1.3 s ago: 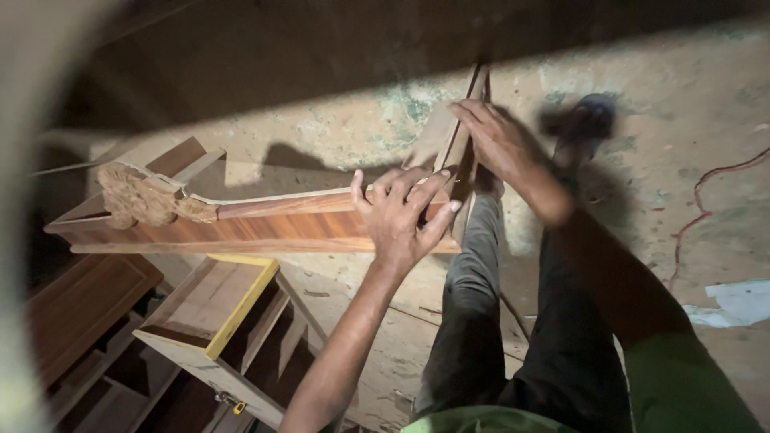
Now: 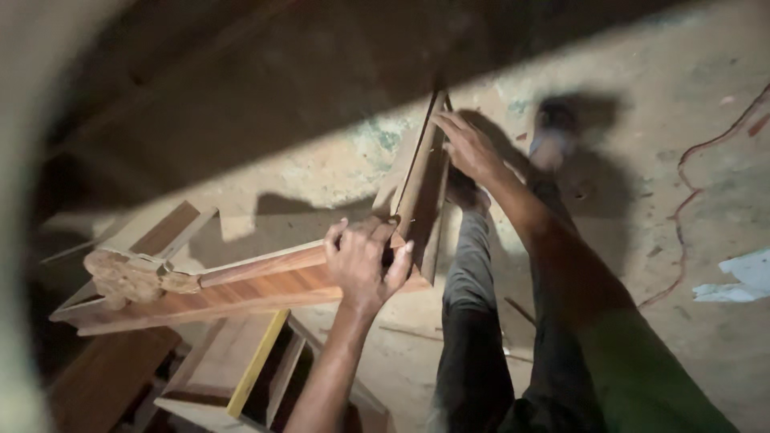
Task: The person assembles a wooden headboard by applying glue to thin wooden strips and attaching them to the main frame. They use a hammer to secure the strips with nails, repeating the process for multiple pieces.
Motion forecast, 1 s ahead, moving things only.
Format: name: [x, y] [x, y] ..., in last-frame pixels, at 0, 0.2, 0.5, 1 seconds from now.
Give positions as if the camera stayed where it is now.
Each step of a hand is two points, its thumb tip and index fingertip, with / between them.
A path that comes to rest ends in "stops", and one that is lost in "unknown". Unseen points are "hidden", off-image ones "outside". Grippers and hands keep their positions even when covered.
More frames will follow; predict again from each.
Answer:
left hand: [406, 240]/[390, 222] [410, 253]/[391, 232] [413, 257]/[394, 235] [410, 250]/[391, 230]
right hand: [446, 143]/[429, 114] [436, 135]/[412, 114] [435, 134]/[407, 110] [434, 127]/[412, 110]

